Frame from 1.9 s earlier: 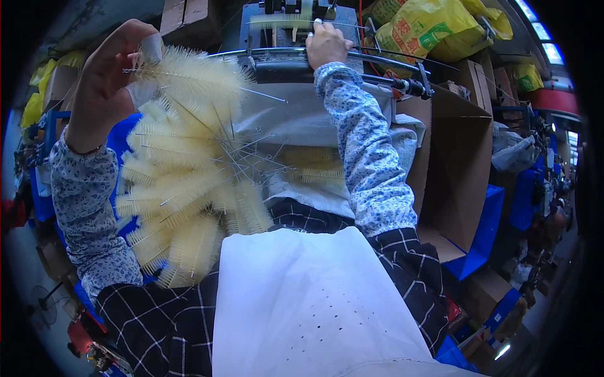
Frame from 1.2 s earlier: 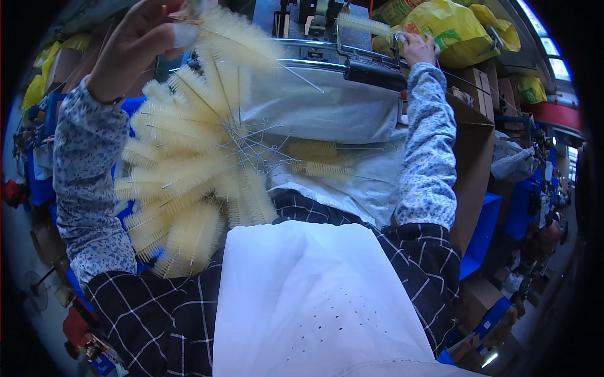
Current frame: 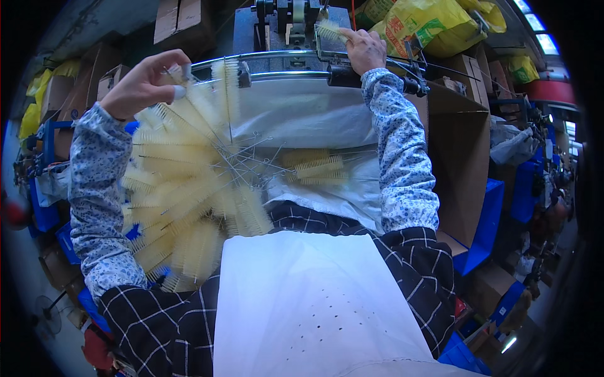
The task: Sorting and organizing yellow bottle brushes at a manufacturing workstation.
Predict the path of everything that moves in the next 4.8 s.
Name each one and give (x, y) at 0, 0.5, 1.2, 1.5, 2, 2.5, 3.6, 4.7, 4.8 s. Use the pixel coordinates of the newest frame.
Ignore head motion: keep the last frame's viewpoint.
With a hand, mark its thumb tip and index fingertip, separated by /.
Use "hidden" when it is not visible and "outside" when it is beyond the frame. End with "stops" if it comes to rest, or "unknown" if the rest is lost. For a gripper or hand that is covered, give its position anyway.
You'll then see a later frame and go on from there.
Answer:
yellow bottle brush: (331, 31) (335, 32) (321, 26) (277, 27) (329, 28) (354, 45) (321, 160) stops
yellow bottle brush: (198, 102) (182, 86) (179, 84) (181, 79) (182, 70) (244, 91) (331, 33) (317, 25) (308, 26)
yellow bottle brush: hidden hidden hidden hidden hidden (185, 125) (186, 118) (182, 84) (181, 86)
metal sliding carriage with black handle: (357, 77) (357, 77) (336, 76) (290, 76) (342, 79) (356, 78) (356, 78) (329, 74) (321, 75)
left hand: (182, 92)/(190, 71) (133, 84)/(147, 42) (128, 78)/(138, 36) (132, 77)/(143, 35) (118, 73)/(137, 36) (174, 88)/(211, 50) (160, 115)/(169, 92) (130, 81)/(150, 34) (129, 84)/(148, 36)
right hand: (347, 40)/(343, 30) (351, 35)/(336, 25) (354, 42)/(359, 30) (316, 39)/(317, 31) (357, 43)/(361, 32) (409, 62)/(403, 55) (351, 42)/(344, 32) (348, 41)/(352, 31) (342, 40)/(346, 31)

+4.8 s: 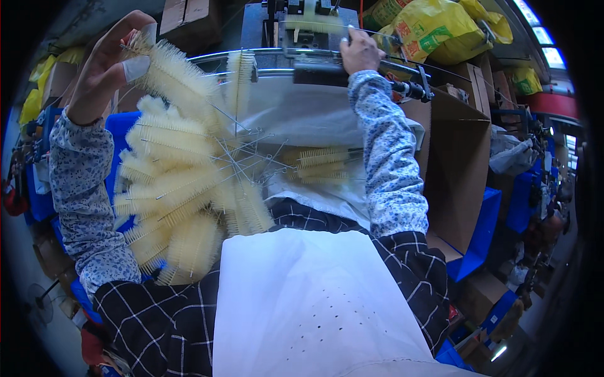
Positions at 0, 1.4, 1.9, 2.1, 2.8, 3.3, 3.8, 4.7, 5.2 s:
yellow bottle brush: (313, 24) (324, 152) stops
yellow bottle brush: (181, 77) (287, 82) (341, 36) (339, 34) (338, 33) (340, 28) (329, 26) (344, 29) (369, 64)
yellow bottle brush: hidden hidden hidden hidden hidden hidden (196, 118) (170, 82) (284, 109)
metal sliding carriage with black handle: (324, 74) (359, 79) (359, 79) (359, 79) (359, 79) (358, 79) (341, 75) (357, 78) (362, 79)
left hand: (128, 73)/(151, 25) (230, 69)/(252, 34) (181, 117)/(189, 96) (185, 119)/(191, 98) (198, 92)/(216, 65) (194, 114)/(216, 104) (177, 127)/(196, 99) (113, 88)/(140, 40) (213, 78)/(265, 48)
right hand: (346, 40)/(351, 31) (360, 94)/(343, 74) (364, 48)/(358, 38) (361, 46)/(355, 36) (357, 43)/(351, 33) (364, 37)/(361, 18) (359, 44)/(365, 33) (372, 45)/(376, 36) (417, 83)/(408, 76)

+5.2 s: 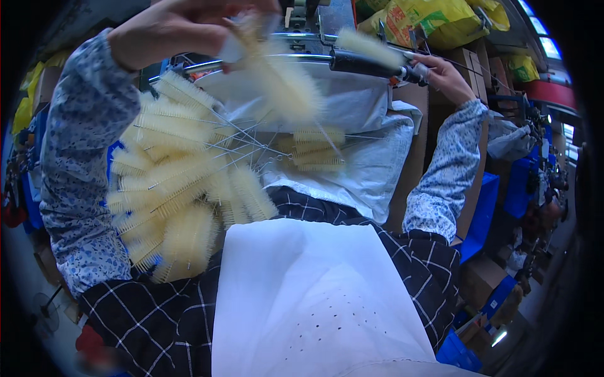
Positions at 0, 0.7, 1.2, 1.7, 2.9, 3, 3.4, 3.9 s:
yellow bottle brush: (368, 47) (326, 160) stops
yellow bottle brush: (283, 85) (337, 15) (333, 14) (330, 11) (330, 9) (323, 8) outside (350, 13)
yellow bottle brush: (233, 66) (233, 66) (297, 101) (291, 106) (290, 111) (289, 113) (298, 128) (308, 30)
metal sliding carriage with black handle: (361, 63) (361, 63) (361, 63) (361, 63) (345, 58) (337, 57) (282, 49) (363, 60)
left hand: (203, 51)/(260, 22) (276, 109)/(304, 84) (278, 117)/(300, 99) (304, 85)/(323, 53) (304, 108)/(313, 94) (303, 115)/(317, 99) (311, 137)/(333, 120) outside
right hand: (420, 67)/(409, 59) (353, 22)/(347, 14) (351, 19)/(338, 10) (340, 10)/(329, 6) (362, 27)/(368, 17) (355, 26)/(361, 15) (315, 13)/(321, 5) (379, 29)/(381, 22)

